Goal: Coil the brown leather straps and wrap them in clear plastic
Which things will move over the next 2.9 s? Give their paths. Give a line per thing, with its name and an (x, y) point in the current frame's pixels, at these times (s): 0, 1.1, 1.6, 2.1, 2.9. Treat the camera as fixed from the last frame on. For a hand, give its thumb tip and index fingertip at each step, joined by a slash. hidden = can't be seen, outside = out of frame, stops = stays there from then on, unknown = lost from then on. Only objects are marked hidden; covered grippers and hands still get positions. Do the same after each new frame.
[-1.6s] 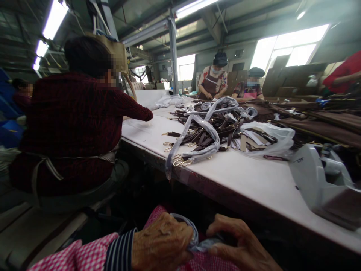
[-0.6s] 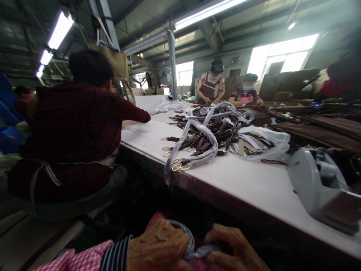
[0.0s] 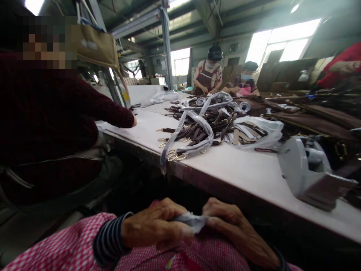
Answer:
plastic-sleeved brown leather strap: (191, 221) (209, 159) (224, 205) (242, 161) (229, 197)
left hand: (196, 236)/(182, 245) (215, 163)/(212, 164) (229, 220)/(215, 226) (248, 137)/(272, 155) (243, 221)/(222, 201)
right hand: (206, 220)/(206, 233) (215, 215)/(206, 225) (246, 196)/(242, 205) (232, 191)/(224, 195) (250, 223)/(245, 218)

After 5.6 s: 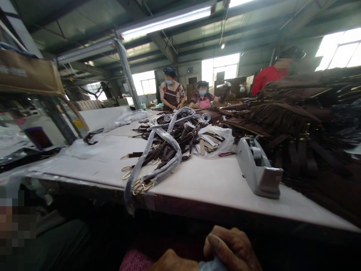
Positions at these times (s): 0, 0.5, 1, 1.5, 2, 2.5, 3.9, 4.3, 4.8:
plastic-sleeved brown leather strap: hidden hidden (196, 245) (195, 168) (189, 165) (189, 165) (186, 175) (189, 176) (190, 172)

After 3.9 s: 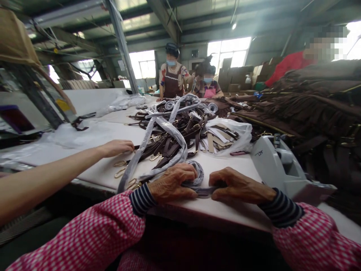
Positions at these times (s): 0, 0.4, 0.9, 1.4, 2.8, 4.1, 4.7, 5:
plastic-sleeved brown leather strap: (195, 178) (197, 180) (198, 175) (200, 174) (205, 164) (209, 167) (206, 161) (200, 153)
left hand: (202, 198)/(191, 189) (201, 199)/(190, 191) (194, 190)/(195, 182) (200, 187)/(199, 182) (205, 173)/(200, 171) (208, 179)/(203, 178) (206, 171)/(201, 169) (200, 153)/(195, 157)
right hand: (210, 195)/(213, 193) (205, 179)/(196, 172) (202, 191)/(201, 175) (209, 183)/(202, 174) (208, 157)/(208, 163) (208, 144)/(211, 144) (216, 143)/(217, 148) (226, 147)/(226, 152)

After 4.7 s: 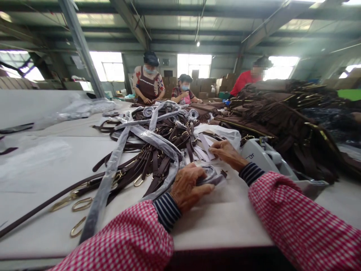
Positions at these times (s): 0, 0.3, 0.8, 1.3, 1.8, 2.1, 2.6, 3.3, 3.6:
plastic-sleeved brown leather strap: (209, 175) (203, 167) (195, 166) (197, 168) (194, 165) (196, 166) (199, 166) (201, 172) (203, 175)
beige cardboard strip: hidden (214, 146) (216, 172) (217, 173) (220, 174) (223, 175) (228, 177) stops
white paper band: hidden (215, 147) (220, 172) (220, 167) (222, 174) (212, 175) (205, 177) (203, 180) hidden
left hand: (212, 188)/(206, 186) (205, 168)/(198, 173) (196, 157)/(190, 163) (198, 159)/(190, 164) (190, 154)/(193, 156) (195, 156)/(197, 159) (199, 160)/(196, 164) (206, 181)/(200, 184) (205, 187)/(202, 191)
right hand: (211, 151)/(212, 156) (223, 155)/(224, 160) (226, 177)/(234, 182) (230, 172)/(224, 166) (237, 177)/(236, 183) (228, 189)/(224, 195) (209, 192)/(210, 202) (212, 187)/(205, 191) (212, 191)/(209, 198)

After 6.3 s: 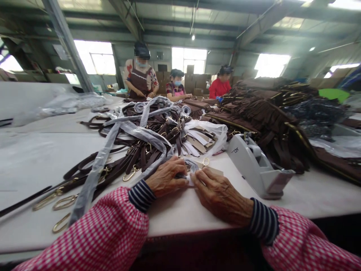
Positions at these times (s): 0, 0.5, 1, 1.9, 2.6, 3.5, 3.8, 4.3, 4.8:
plastic-sleeved brown leather strap: (191, 169) (191, 171) (191, 172) (191, 169) (183, 164) (175, 165) (176, 162) (179, 163) (175, 168)
white paper band: (190, 179) (190, 179) (190, 180) (191, 175) (188, 165) (179, 159) (181, 156) (184, 158) (177, 162)
left hand: (189, 181)/(185, 183) (193, 180)/(187, 181) (190, 181)/(184, 181) (192, 177)/(184, 179) (188, 167)/(185, 171) (183, 158)/(179, 165) (181, 156)/(178, 162) (183, 159)/(181, 166) (182, 164)/(180, 168)
right hand: (197, 187)/(189, 180) (278, 163)/(269, 159) (278, 166)/(281, 174) (280, 191)/(284, 205) (188, 165)/(195, 175) (179, 155)/(190, 170) (181, 157)/(186, 170) (194, 162)/(190, 155) (184, 163)/(180, 164)

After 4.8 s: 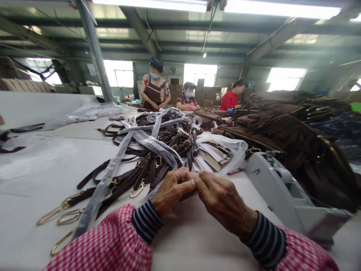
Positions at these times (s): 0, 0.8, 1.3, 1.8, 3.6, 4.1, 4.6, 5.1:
plastic-sleeved brown leather strap: (189, 188) (203, 183) hidden hidden hidden hidden hidden hidden
plastic-sleeved brown leather strap: (171, 158) (171, 158) (171, 158) (173, 165) hidden hidden hidden hidden
left hand: (198, 185)/(194, 189) (183, 158)/(191, 173) (193, 166)/(192, 176) (197, 182)/(193, 188) unknown
right hand: (200, 184)/(194, 184) (207, 167)/(210, 168) (193, 137)/(195, 143) (178, 163)/(184, 169) unknown

